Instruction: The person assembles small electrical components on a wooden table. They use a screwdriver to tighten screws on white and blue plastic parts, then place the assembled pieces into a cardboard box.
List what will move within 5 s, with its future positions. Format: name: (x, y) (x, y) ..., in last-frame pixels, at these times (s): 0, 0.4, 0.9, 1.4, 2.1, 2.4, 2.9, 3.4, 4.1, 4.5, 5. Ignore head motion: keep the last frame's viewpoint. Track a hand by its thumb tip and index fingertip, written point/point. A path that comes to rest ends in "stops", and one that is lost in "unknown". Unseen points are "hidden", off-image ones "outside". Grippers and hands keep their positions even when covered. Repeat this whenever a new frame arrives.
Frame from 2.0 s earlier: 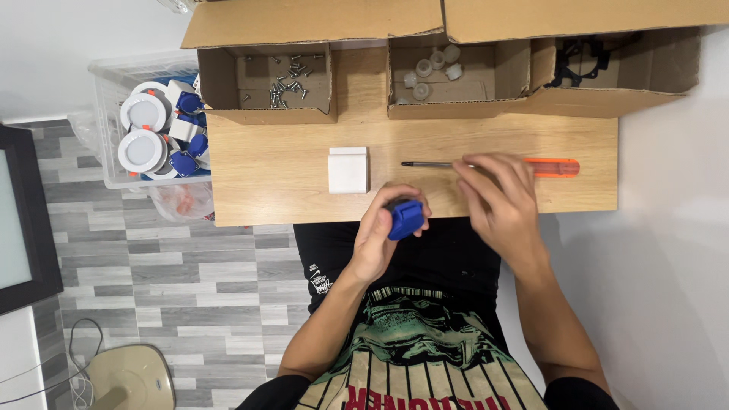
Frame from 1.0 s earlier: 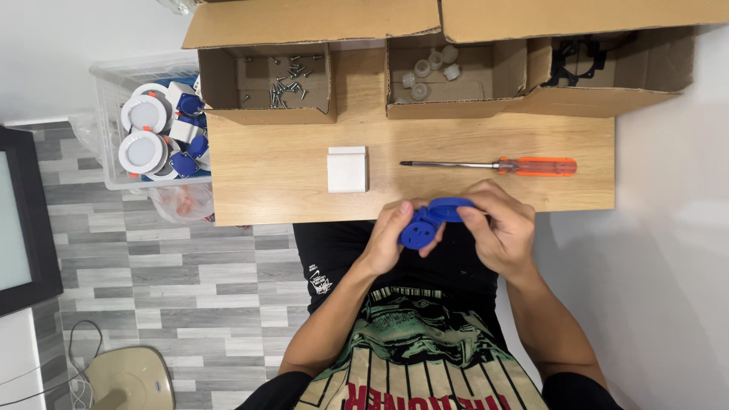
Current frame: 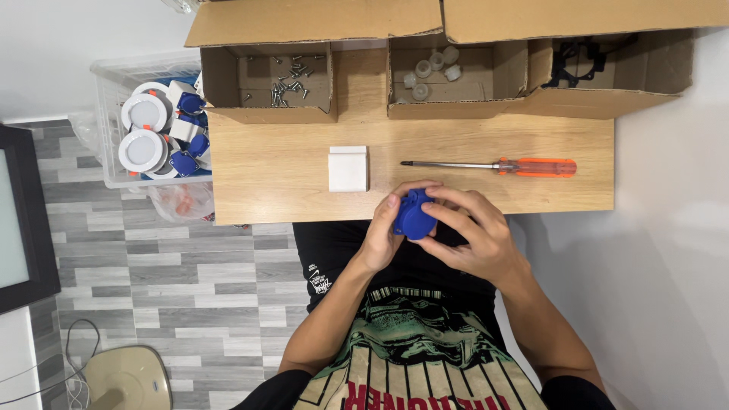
blue round socket with flip lid: (415, 216) (421, 209) (426, 212) (433, 206) (439, 208) (438, 215) (423, 223) (417, 227) (416, 238) (417, 243) (421, 230)
left hand: (394, 195)/(437, 180) (410, 207)/(427, 170) (450, 238)/(425, 178) (438, 224)/(427, 184) (442, 228)/(428, 186) (423, 237)/(429, 188) (402, 214)/(427, 202) (379, 204)/(416, 207) (391, 216)/(420, 230) (384, 213)/(412, 226) (411, 223)/(424, 212)
right hand: (415, 226)/(420, 202) (429, 229)/(437, 194) (444, 212)/(447, 191) (456, 210)/(454, 187) (433, 226)/(442, 192) (432, 236)/(444, 202) (412, 241)/(420, 215) (413, 249)/(421, 217) (432, 246)/(428, 223) (406, 263)/(425, 223) (413, 258)/(430, 220)

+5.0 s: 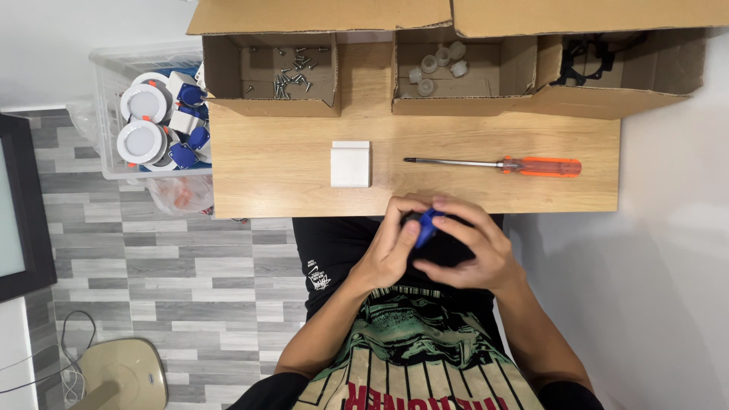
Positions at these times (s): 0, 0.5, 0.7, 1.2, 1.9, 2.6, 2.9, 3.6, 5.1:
left hand: (412, 221)/(426, 210) (455, 247)/(435, 199) (441, 246)/(420, 188) (438, 239)/(426, 196) (424, 231)/(425, 192) (425, 237)/(416, 182) (428, 233)/(420, 187) (431, 242)/(419, 188) (429, 247)/(417, 211)
right hand: (414, 256)/(432, 218) (455, 219)/(448, 202) (448, 222)/(450, 205) (463, 224)/(459, 195) (444, 235)/(446, 219) (449, 222)/(449, 197) (447, 220)/(447, 216) (445, 228)/(451, 214) (432, 229)/(441, 200)

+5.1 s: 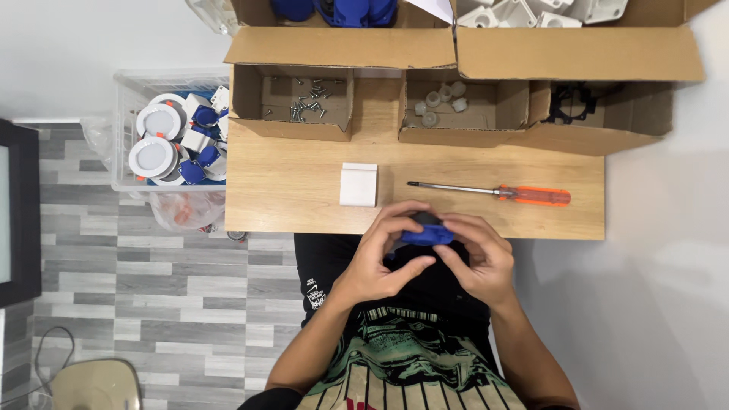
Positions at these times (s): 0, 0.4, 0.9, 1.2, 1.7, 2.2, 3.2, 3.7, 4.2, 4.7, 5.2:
blue round socket with flip lid: (427, 231) (399, 179) hidden hidden hidden hidden hidden hidden hidden hidden hidden
white plastic housing: (359, 184) (359, 184) (359, 184) (360, 181) (383, 179) (391, 176) (382, 183) stops
left hand: (436, 260)/(425, 226) (410, 191)/(405, 162) outside (341, 81)/(339, 64) (379, 188)/(374, 150) (387, 209)/(388, 171) (363, 199)/(366, 145) (368, 212)/(370, 154) (374, 218)/(371, 154) stops
right hand: (437, 246)/(446, 219) (422, 221)/(443, 181) (346, 214)/(345, 175) (353, 210)/(356, 173) (364, 211)/(389, 168) (397, 188)/(401, 143) (367, 210)/(397, 166) (367, 213)/(390, 164) (368, 215)/(391, 163) (370, 215)/(392, 161) (372, 217)/(403, 153)

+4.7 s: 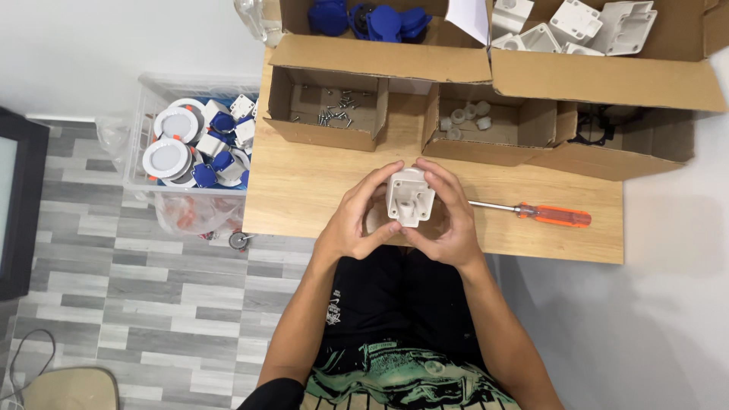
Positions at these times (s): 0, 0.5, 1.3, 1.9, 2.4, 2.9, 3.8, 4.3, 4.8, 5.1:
left hand: (402, 223)/(401, 161) (406, 227)/(400, 164) (406, 226)/(383, 177) (415, 230)/(372, 198) (378, 200)/(374, 186) (391, 207)/(387, 165) (409, 213)/(397, 168) (411, 226)/(400, 184) (413, 222)/(401, 176) (405, 215)/(391, 160)
right hand: (397, 224)/(426, 170) (397, 226)/(435, 164) (402, 225)/(427, 167) (428, 216)/(422, 172) (426, 210)/(434, 175) (417, 220)/(428, 176) (398, 220)/(423, 177) (413, 218)/(425, 166) (408, 210)/(449, 161) (406, 213)/(438, 176)

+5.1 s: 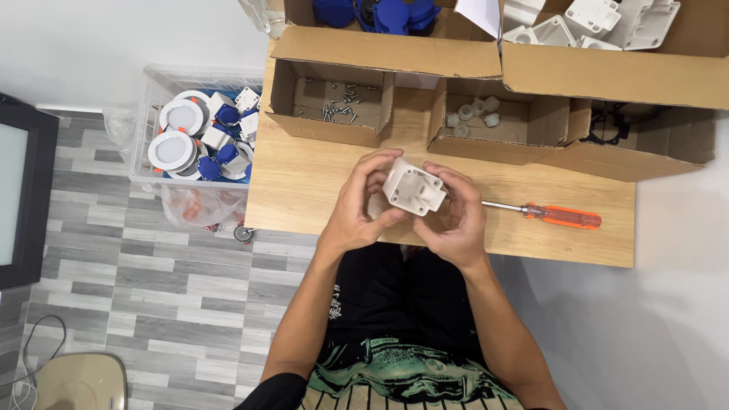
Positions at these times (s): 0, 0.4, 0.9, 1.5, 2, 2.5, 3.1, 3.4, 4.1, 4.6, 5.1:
white plastic housing: (413, 188) (411, 191) (422, 195) (418, 199) (419, 195) (416, 199) outside outside outside (564, 48) (564, 48)
left hand: (407, 213)/(394, 156) (406, 216)/(397, 163) (416, 231)/(411, 186) (410, 215)/(405, 170) (410, 229)/(402, 164) (408, 223)/(392, 187) (406, 206)/(396, 162) (405, 206)/(403, 164) (407, 207)/(414, 185) (406, 203)/(412, 187) (421, 225)/(434, 215)
right hand: (408, 210)/(442, 174) (407, 223)/(440, 166) (438, 205)/(445, 156) (412, 225)/(440, 170) (404, 213)/(425, 176) (411, 226)/(423, 167) (573, 15)/outside outside (557, 25)/outside (605, 3)/outside (445, 239)/(439, 224)

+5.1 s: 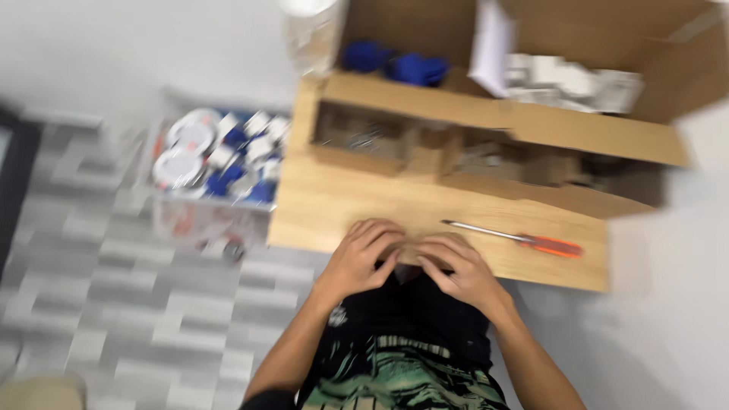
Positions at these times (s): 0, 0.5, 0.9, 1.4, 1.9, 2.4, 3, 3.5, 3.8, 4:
assembled white and blue socket: (263, 191) (263, 191) (308, 163) (307, 175) (291, 211) (408, 306) (400, 274) (397, 265) (395, 262) (396, 259)
left hand: (399, 250)/(407, 240) (309, 138)/(308, 130) (325, 170)/(313, 151) (316, 181)/(308, 158) (272, 201)/(257, 176) (381, 284)/(389, 260) (402, 275)/(402, 264) (405, 278)/(400, 262) (404, 277)/(398, 249) (404, 277)/(391, 273)
right hand: (420, 259)/(412, 247) (475, 296)/(474, 293) (468, 297)/(465, 297) (457, 283)/(453, 284) (428, 281)/(426, 278) (388, 296)/(399, 255) (390, 284)/(393, 250) stops

